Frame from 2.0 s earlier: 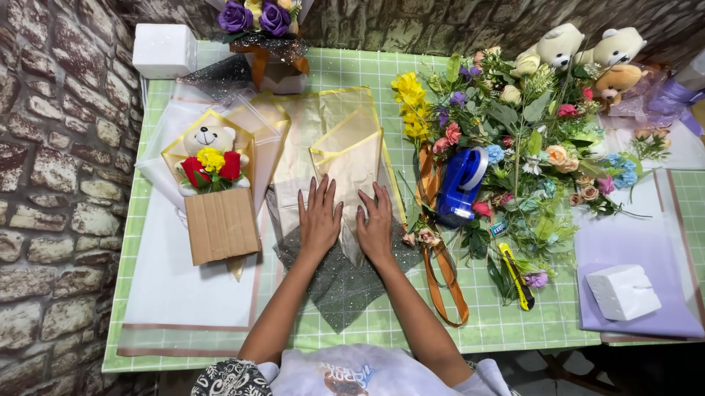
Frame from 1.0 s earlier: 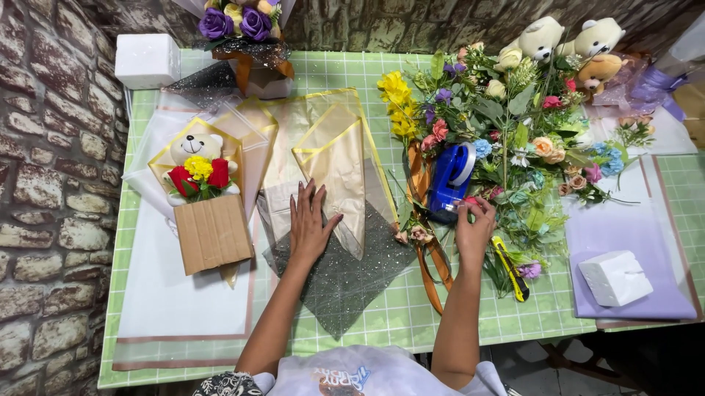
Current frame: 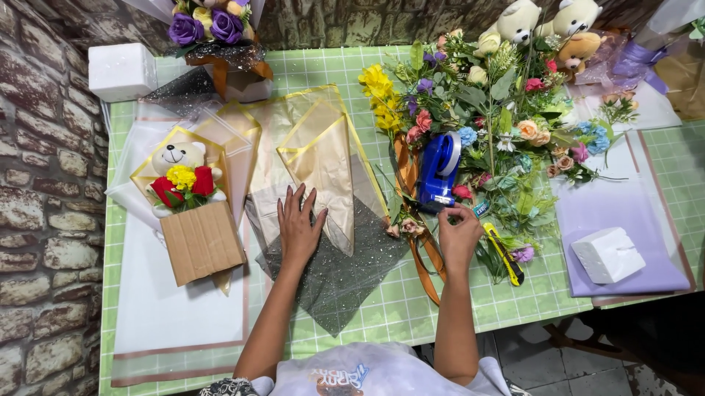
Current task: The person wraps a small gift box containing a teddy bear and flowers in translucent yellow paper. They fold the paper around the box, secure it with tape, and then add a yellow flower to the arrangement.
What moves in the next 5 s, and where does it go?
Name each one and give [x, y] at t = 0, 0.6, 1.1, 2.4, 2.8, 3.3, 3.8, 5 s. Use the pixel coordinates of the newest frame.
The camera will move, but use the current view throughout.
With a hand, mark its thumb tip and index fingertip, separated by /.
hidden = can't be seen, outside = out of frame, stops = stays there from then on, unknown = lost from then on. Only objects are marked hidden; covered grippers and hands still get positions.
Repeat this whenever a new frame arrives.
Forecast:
cardboard gift box with teddy bear and flowers: [194, 205] [194, 205] [194, 205] [194, 205] [194, 205] [194, 205] [202, 202] [260, 159]
left hand: [326, 211]/[315, 193] [332, 215]/[316, 193] [332, 217]/[316, 195] [297, 210]/[284, 186] [318, 210]/[314, 195] [192, 218]/[181, 210] [196, 232]/[166, 242] [291, 219]/[258, 175]
right hand: [444, 213]/[444, 213] [374, 197]/[370, 197] [328, 214]/[301, 180] [347, 198]/[354, 169] [333, 210]/[336, 193] [260, 231]/[258, 206] [231, 243]/[242, 211] [348, 183]/[351, 183]

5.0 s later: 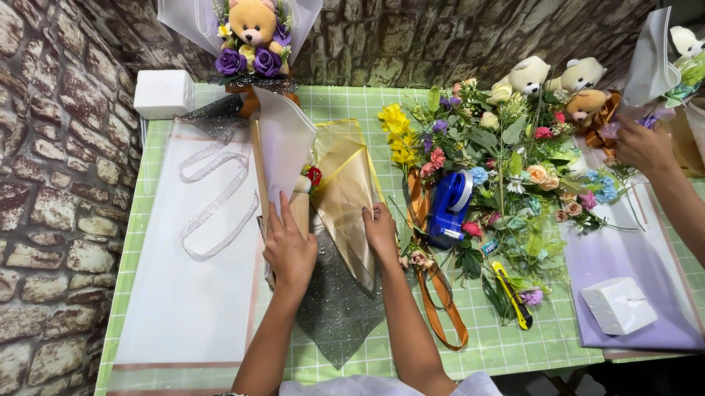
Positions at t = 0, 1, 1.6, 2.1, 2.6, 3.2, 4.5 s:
cardboard gift box with teddy bear and flowers: [284, 181] [319, 193] [319, 194] [316, 201] [313, 204] [306, 204] [309, 198]
folded translucent yellow paper cone: [345, 204] [361, 187] [411, 171] [356, 179] [352, 182] [357, 176] [351, 172]
left hand: [307, 240]/[281, 196] [327, 218]/[297, 218] [334, 235]/[294, 219] [325, 232]/[304, 222] [320, 236]/[303, 224] [325, 244]/[289, 218] [325, 228]/[325, 204]
right hand: [362, 211]/[364, 212] [348, 213]/[354, 200] [391, 210]/[400, 196] [333, 219]/[337, 196] [341, 226]/[347, 186] [355, 210]/[374, 178] [333, 225]/[349, 213]

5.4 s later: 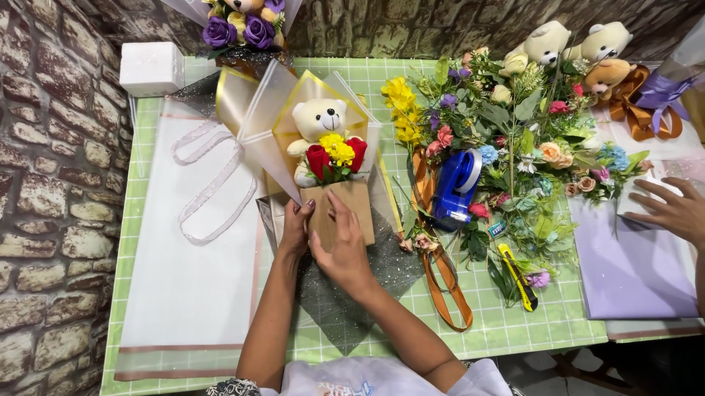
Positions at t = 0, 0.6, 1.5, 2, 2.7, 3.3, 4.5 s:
cardboard gift box with teddy bear and flowers: [333, 181] [336, 197] [337, 202] [338, 197] stops
folded translucent yellow paper cone: [248, 121] [269, 144] [260, 133] stops
left hand: [316, 194]/[315, 196] [315, 210]/[313, 204] [321, 227]/[293, 191] [321, 226]/[294, 188] [323, 229]/[295, 190] [319, 233]/[294, 196] [323, 237]/[299, 195]
right hand: [317, 237]/[329, 193] [351, 203]/[389, 197] [347, 225]/[391, 184] [346, 216]/[374, 184] stops

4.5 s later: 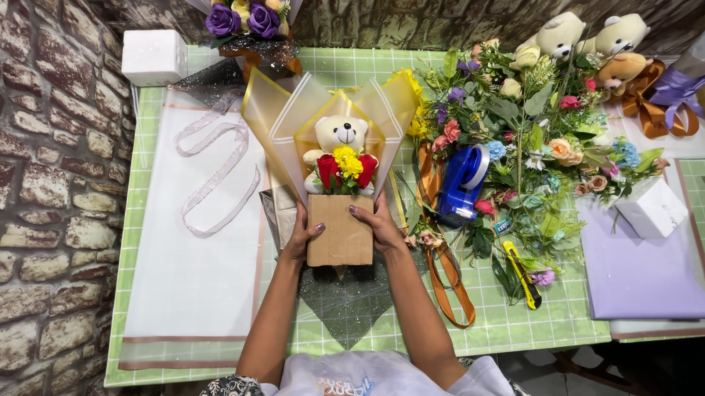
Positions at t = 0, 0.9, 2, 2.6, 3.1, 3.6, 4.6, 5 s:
left hand: [325, 231]/[302, 189] [308, 212]/[293, 186] [284, 181]/[284, 175] [306, 192]/[310, 187] [302, 196]/[308, 188] [303, 199]/[310, 193] [309, 196]/[303, 182] [327, 216]/[300, 193]
right hand: [349, 209]/[375, 175] [353, 210]/[370, 178] [350, 216]/[365, 189] [353, 211]/[367, 187] [353, 208]/[374, 174] [355, 206]/[376, 171] [354, 205]/[367, 180] [350, 209]/[370, 177]

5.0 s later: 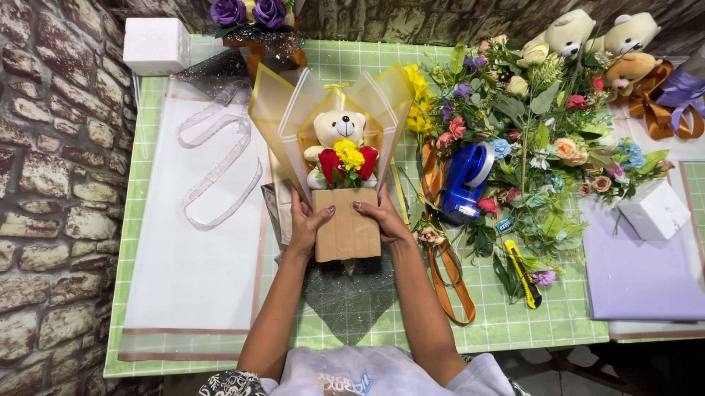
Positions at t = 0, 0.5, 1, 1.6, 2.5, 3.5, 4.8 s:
cardboard gift box with teddy bear and flowers: [345, 185] [342, 185] [340, 178] [300, 168] [283, 214] [283, 208] [290, 205]
folded translucent yellow paper cone: [271, 119] [269, 120] [260, 119] [256, 125] [271, 155] [272, 162] [275, 163]
left hand: [328, 212]/[302, 188] [327, 212]/[299, 184] [330, 205]/[294, 183] [284, 203]/[269, 195] [324, 181]/[335, 165] [323, 183]/[322, 170] [328, 183]/[325, 170]
right hand: [353, 205]/[373, 173] [350, 209]/[359, 196] [345, 201]/[360, 188] [328, 187]/[329, 143] [325, 219]/[311, 204] [448, 211]/[442, 200] [466, 224]/[461, 227]

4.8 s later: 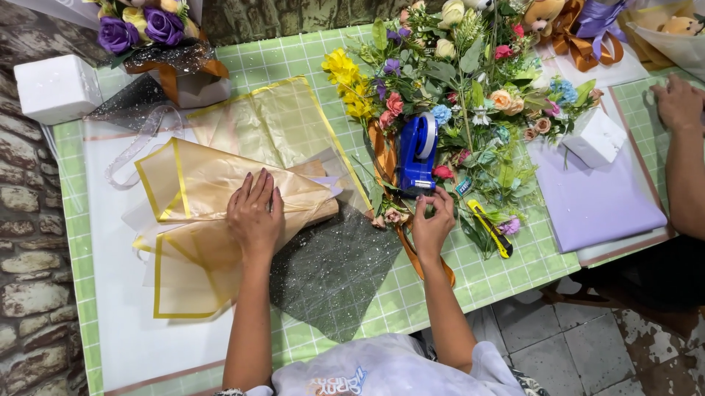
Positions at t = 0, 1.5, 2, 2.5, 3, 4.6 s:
right hand: [422, 197]/[418, 201] [273, 167]/[245, 131] [271, 174]/[246, 141] [280, 145]/[280, 144] [296, 155]/[305, 158] [499, 363]/[545, 355]

